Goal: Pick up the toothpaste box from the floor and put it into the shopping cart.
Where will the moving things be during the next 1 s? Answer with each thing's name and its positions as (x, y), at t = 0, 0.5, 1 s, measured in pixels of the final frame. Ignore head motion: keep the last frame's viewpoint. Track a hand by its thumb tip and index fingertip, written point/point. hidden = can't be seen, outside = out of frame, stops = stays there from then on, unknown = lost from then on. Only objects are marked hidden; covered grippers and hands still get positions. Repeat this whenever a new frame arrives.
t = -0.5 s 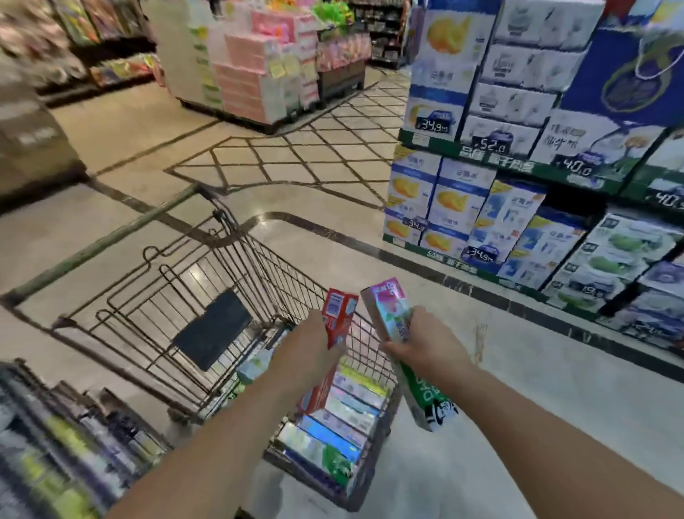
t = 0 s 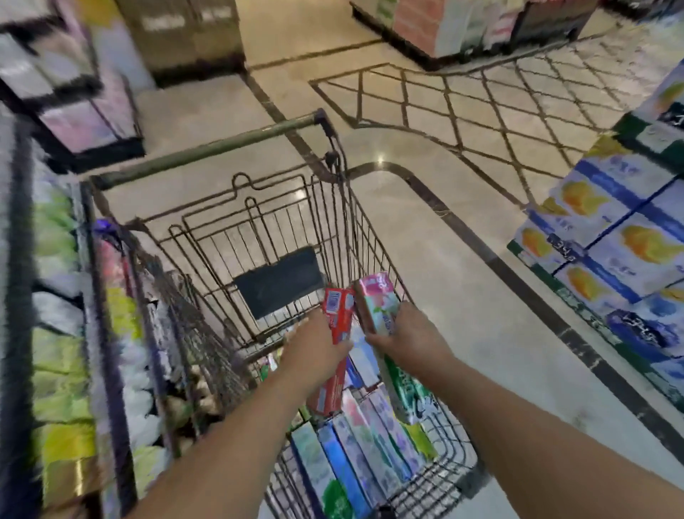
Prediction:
red toothpaste box: (333, 351) (345, 371) (340, 370)
green and pink Darlie toothpaste box: (391, 348) (370, 363) (357, 367)
left hand: (353, 338)/(330, 328) (350, 358)/(337, 359) (332, 371)/(334, 373)
right hand: (362, 335)/(387, 323) (348, 358)/(361, 349) (357, 365)/(361, 354)

